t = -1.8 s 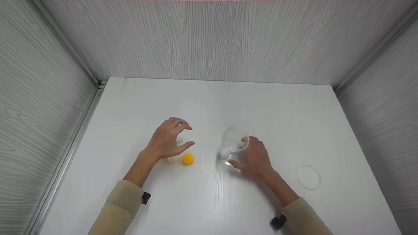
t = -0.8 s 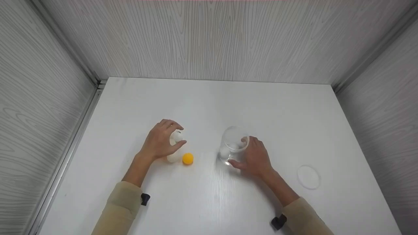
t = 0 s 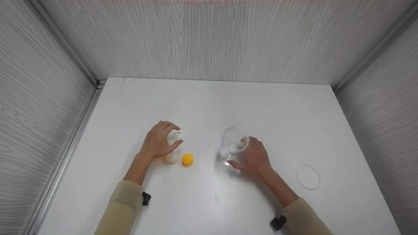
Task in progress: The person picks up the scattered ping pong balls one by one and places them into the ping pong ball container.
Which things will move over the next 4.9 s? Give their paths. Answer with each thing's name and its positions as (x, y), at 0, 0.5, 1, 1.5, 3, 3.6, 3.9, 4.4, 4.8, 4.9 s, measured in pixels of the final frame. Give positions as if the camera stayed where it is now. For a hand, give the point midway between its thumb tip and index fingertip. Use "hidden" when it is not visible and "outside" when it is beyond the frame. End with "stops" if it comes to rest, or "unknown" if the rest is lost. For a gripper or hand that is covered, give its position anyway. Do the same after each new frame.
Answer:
white ping pong ball: (176, 137) (176, 137) (177, 137) (177, 137) (179, 136) (182, 135) (185, 134) (188, 134) (191, 134) (192, 134)
left hand: (178, 132) (177, 134) (176, 134) (176, 134) (177, 133) (181, 132) (183, 131) (187, 131) (190, 130) (191, 130)

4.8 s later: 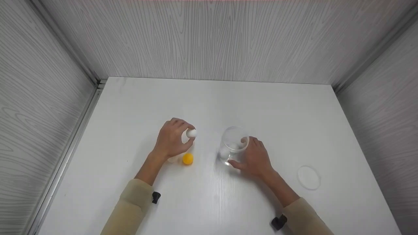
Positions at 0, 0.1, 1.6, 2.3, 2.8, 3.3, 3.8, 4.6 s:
white ping pong ball: (191, 133) (192, 133) (210, 135) (222, 133) (231, 135) (234, 136) (236, 138) (237, 139)
left hand: (190, 130) (191, 130) (209, 131) (220, 131) (228, 132) (232, 133) (234, 134) (235, 135)

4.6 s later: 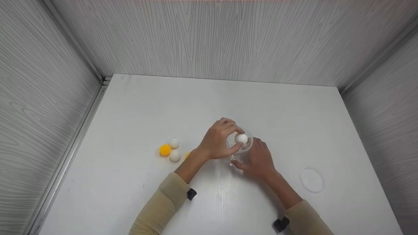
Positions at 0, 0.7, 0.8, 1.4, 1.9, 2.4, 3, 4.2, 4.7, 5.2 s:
white ping pong ball: (241, 139) (229, 157) stops
left hand: (239, 135) (238, 136) (238, 136) (236, 137) (227, 136) (219, 140) (207, 145) (190, 155) stops

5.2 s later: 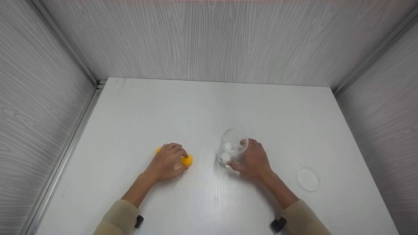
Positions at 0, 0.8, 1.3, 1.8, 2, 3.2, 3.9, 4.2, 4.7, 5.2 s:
orange ping pong ball: (187, 160) (187, 160) (187, 160) (188, 159) (189, 158) (199, 157) (202, 153) (204, 152) (209, 149) (213, 146)
left hand: (185, 159) (185, 158) (185, 157) (186, 157) (186, 156) (195, 156) (199, 152) (201, 152) (206, 148) (210, 145)

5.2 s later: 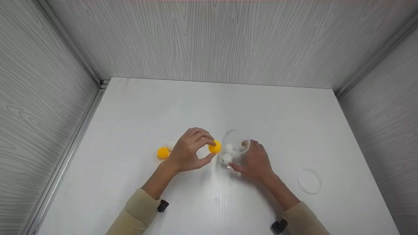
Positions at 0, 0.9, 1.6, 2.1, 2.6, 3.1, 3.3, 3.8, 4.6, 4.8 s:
orange ping pong ball: (215, 147) (227, 139) (236, 140) (240, 138) (241, 139) (235, 158) stops
left hand: (211, 146) (223, 139) (233, 137) (237, 136) (237, 136) (237, 135) (236, 136) (236, 136) (227, 136) (223, 137)

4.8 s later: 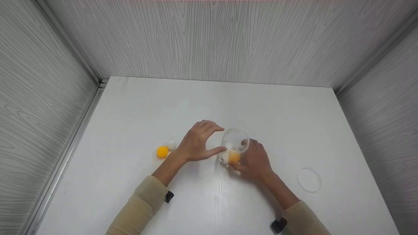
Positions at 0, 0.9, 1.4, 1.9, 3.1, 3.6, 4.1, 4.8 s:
left hand: (222, 136) (204, 139) (196, 141) (186, 142) (172, 140) stops

